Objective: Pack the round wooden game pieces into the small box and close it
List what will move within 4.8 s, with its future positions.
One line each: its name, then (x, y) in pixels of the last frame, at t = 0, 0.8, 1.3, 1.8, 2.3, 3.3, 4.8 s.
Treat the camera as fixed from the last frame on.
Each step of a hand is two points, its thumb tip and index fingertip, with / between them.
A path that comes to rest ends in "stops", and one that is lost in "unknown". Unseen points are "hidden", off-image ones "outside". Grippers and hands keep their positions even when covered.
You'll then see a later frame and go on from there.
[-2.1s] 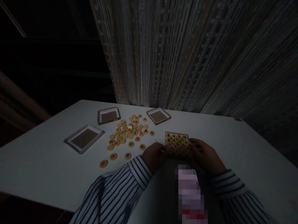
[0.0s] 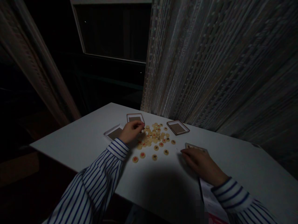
round wooden game piece with red character: hidden hidden (154, 134) (154, 135) (156, 133) (161, 135) (184, 143)
left hand: (145, 125)/(145, 126) (144, 130)/(145, 130) (145, 131)/(146, 131) (145, 132)/(147, 132) (146, 132)/(147, 132) (149, 130)/(149, 129) (184, 141)/(184, 141)
right hand: (184, 155)/(179, 152) (159, 140)/(159, 139) (153, 135)/(155, 134) (153, 136)/(156, 135) (156, 133)/(157, 132) (161, 138)/(160, 135) (184, 148)/(183, 142)

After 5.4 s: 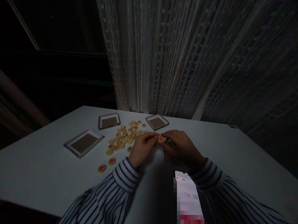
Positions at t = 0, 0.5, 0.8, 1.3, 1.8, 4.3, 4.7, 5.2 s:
round wooden game piece with red character: (161, 139) (167, 136) (169, 136) (175, 140) hidden hidden hidden hidden
left hand: (160, 137)/(161, 137) (162, 139)/(163, 138) (161, 146)/(164, 144) (163, 148)/(165, 146) (164, 148)/(165, 147) (164, 151)/(165, 148) (162, 149)/(164, 148) (162, 148)/(164, 148)
right hand: (161, 143)/(159, 138) (168, 141)/(166, 135) (170, 139)/(168, 135) (178, 142)/(174, 139) (179, 149)/(177, 147) (178, 149)/(174, 148) (177, 133)/(173, 132) (177, 132)/(174, 131)

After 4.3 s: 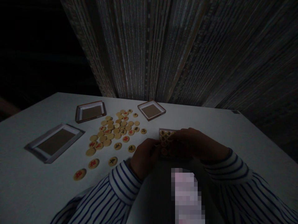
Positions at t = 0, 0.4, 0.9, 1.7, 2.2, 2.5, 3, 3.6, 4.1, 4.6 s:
left hand: (158, 148)/(161, 144) (156, 146)/(159, 144) (156, 145)/(158, 144) (152, 153)/(156, 155) (119, 148)/(124, 148) (94, 141)/(98, 142) (80, 141)/(83, 142) (87, 146)/(92, 141) (94, 149)/(97, 142) (96, 150)/(97, 143)
right hand: (176, 144)/(172, 142) (176, 126)/(171, 124) (177, 126)/(173, 123) (167, 134)/(164, 131) (150, 137)/(147, 136) (142, 139)/(140, 138) (124, 140)/(123, 139) (110, 143)/(110, 142) (107, 146)/(109, 145) (107, 148)/(108, 147)

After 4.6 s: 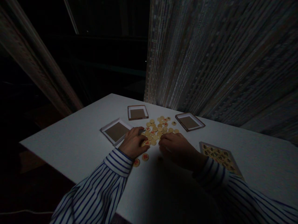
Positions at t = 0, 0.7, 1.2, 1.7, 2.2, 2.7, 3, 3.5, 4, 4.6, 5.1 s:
round wooden game piece with red character: (146, 143) (148, 140) (148, 138) (152, 138) (164, 143) (186, 151) (201, 154) (222, 156) (229, 158) (232, 154) (232, 152)
left hand: (148, 147)/(148, 140) (148, 143)/(150, 138) (148, 141)/(149, 135) (151, 142)/(152, 135) (166, 149)/(167, 140) (188, 157)/(188, 144) (204, 160)/(204, 147) (227, 165)/(218, 153) (234, 166)/(234, 156) (235, 158)/(229, 147) (241, 156)/(229, 149)
right hand: (163, 147)/(161, 147) (163, 148)/(161, 147) (165, 148)/(163, 147) (175, 150)/(171, 147) (185, 155)/(180, 149) (203, 162)/(196, 157) (214, 163)/(206, 156) (229, 162)/(221, 158) (231, 161)/(229, 160) (240, 155)/(235, 158) (236, 159)/(231, 153)

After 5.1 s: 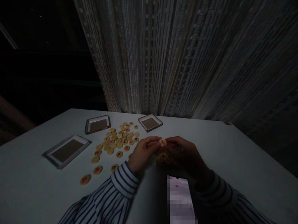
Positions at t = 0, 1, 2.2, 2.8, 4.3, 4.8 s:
left hand: (163, 143)/(163, 140) (162, 144)/(162, 142) (157, 149)/(159, 147) stops
right hand: (165, 146)/(164, 143) (164, 147)/(162, 142) (177, 150)/(173, 147) (176, 153)/(173, 152) unknown

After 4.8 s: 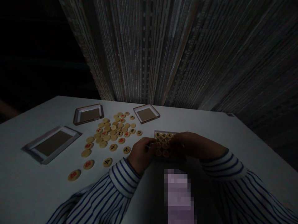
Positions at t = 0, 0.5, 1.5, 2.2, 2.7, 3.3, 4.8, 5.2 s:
left hand: (155, 144)/(157, 142) (154, 144)/(156, 141) (152, 142)/(154, 142) (152, 148)/(155, 144) (153, 150)/(156, 145) (152, 150)/(155, 144) (151, 148)/(154, 145) (152, 147)/(155, 145)
right hand: (177, 148)/(173, 150) (177, 149)/(174, 150) (181, 128)/(176, 124) (182, 144)/(178, 139) (182, 145)/(178, 140) (181, 145)/(177, 140) (181, 145)/(177, 139) (182, 143)/(179, 137)

